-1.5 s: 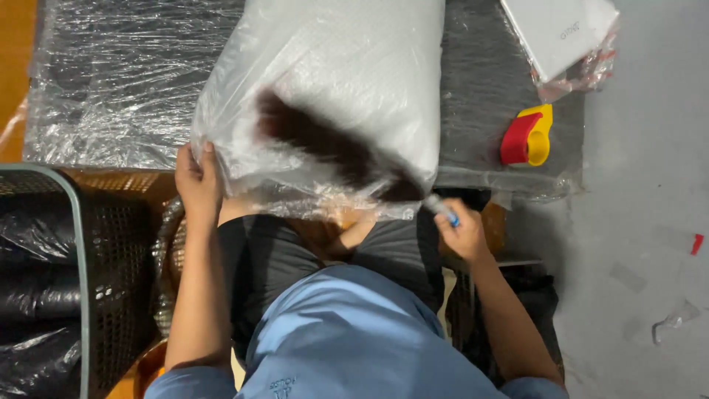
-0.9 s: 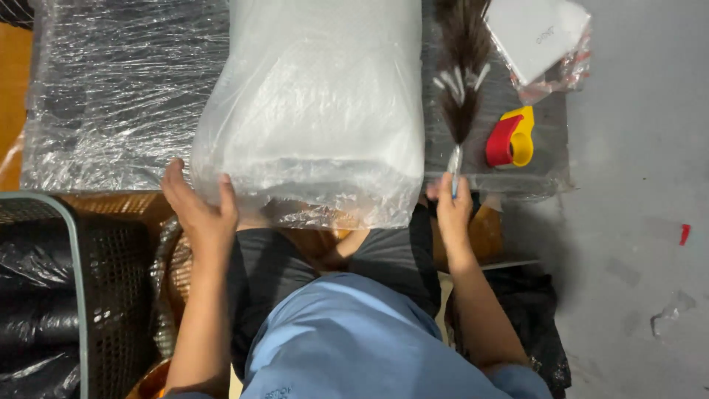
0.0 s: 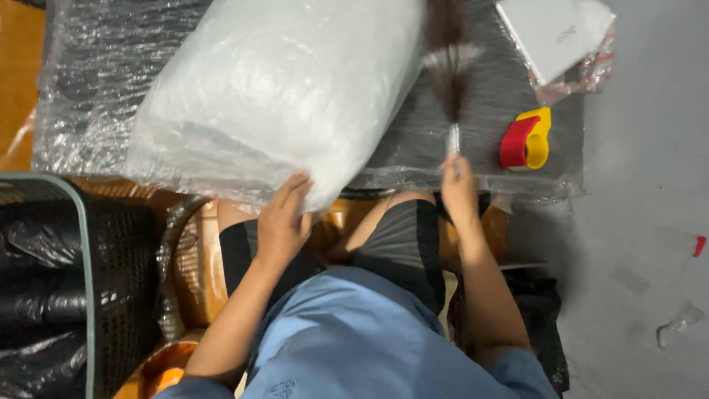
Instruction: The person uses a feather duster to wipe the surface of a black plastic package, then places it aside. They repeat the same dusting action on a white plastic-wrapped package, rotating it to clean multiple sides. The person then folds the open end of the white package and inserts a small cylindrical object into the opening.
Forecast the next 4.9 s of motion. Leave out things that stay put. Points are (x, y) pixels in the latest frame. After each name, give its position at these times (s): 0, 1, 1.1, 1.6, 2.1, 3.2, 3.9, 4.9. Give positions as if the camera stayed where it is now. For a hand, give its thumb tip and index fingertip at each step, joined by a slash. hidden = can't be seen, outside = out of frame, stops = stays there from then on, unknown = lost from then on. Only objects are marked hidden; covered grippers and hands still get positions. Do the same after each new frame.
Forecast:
white package in clear plastic bag: (277, 94) (358, 105) (352, 113) (348, 129) (360, 128) (350, 140) (342, 145) (337, 133)
feather duster with blue handle: (451, 67) (433, 99) (433, 99) (433, 99) (433, 99) (433, 99) (433, 99) (500, 82)
left hand: (307, 209)/(313, 183) (416, 176)/(412, 132) (396, 204)/(385, 156) (274, 208)/(266, 203) (251, 188)/(241, 184) (266, 190)/(253, 179) (271, 211)/(261, 201) (233, 207)/(239, 209)
right hand: (449, 158)/(443, 171) (428, 162)/(457, 143) (436, 171)/(456, 155) (382, 236)/(389, 229) (456, 179)/(463, 172) (440, 188)/(458, 177) (508, 221)/(475, 233) (510, 152)/(516, 139)

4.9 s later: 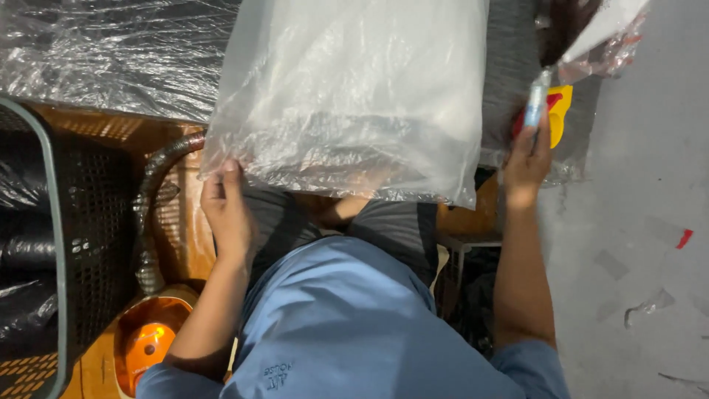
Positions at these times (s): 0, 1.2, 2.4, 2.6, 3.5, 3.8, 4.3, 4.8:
white package in clear plastic bag: (354, 89) (360, 96) (381, 99) (374, 98) (362, 95) (366, 92) (359, 93) (355, 63)
feather duster with blue handle: (554, 47) (516, 76) (505, 55) stops
left hand: (232, 161)/(238, 164) (303, 158)/(306, 146) (368, 217)/(363, 202) (316, 182)/(299, 172) (230, 140)/(222, 132) (232, 137)/(222, 131) (264, 134)/(225, 113) (293, 93)/(256, 74)
right hand: (528, 130)/(534, 116) (502, 151)/(518, 142) (438, 209)/(441, 199) (450, 192)/(467, 184) (456, 172)/(457, 172) (460, 166)/(465, 171) (423, 177)/(425, 164) (417, 109)/(444, 108)

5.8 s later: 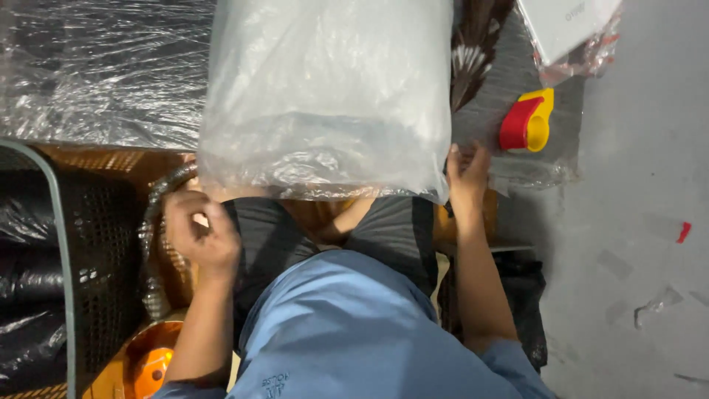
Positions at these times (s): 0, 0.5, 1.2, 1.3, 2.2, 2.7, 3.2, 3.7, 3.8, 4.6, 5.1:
white package in clear plastic bag: (329, 91) (348, 94) (330, 95) (330, 94) (340, 103) (331, 107) stops
feather duster with blue handle: (471, 61) (489, 52) (428, 61) (449, 49) (493, 97) (487, 98) stops
grey cylindrical hose nozzle: hidden hidden hidden hidden hidden hidden hidden (349, 178) (339, 188) (428, 214) (430, 198)
left hand: (216, 197)/(215, 207) (302, 178)/(308, 163) (288, 180)/(293, 166) (287, 179)/(292, 165) (280, 169)/(280, 162) (284, 188)/(279, 197) (335, 208)/(337, 201) (317, 222)/(318, 217) (303, 224)/(306, 220) (382, 216)/(378, 204) (414, 185)/(403, 178)
right hand: (454, 152)/(472, 143) (475, 130)/(470, 130) (467, 154)/(469, 142) (453, 158)/(458, 144) (488, 152)/(509, 134) (403, 185)/(417, 163) (390, 185)/(397, 170) (351, 198)/(360, 192) (348, 202)/(357, 195) (421, 222)/(443, 202) (416, 211)/(439, 193)

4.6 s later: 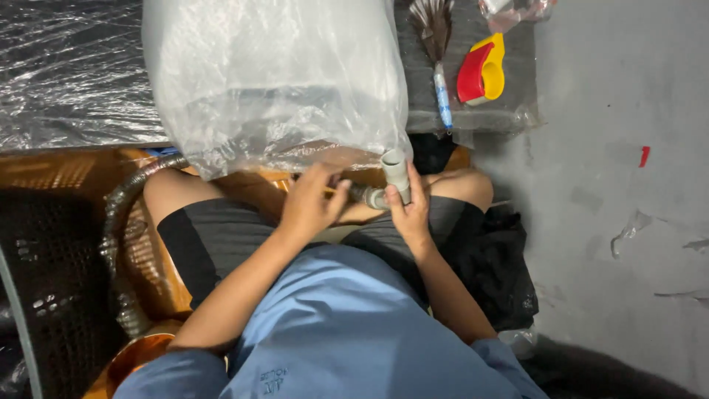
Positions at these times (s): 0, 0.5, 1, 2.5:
grey cylindrical hose nozzle: (395, 177) (396, 161) (379, 156) (378, 152)
left hand: (347, 182)/(340, 171) (375, 146)/(362, 140) (355, 135)/(351, 134) (351, 135)/(350, 136)
right hand: (390, 186)/(409, 162) (384, 177)/(404, 155) (379, 164)/(383, 144) (363, 165)/(377, 155)

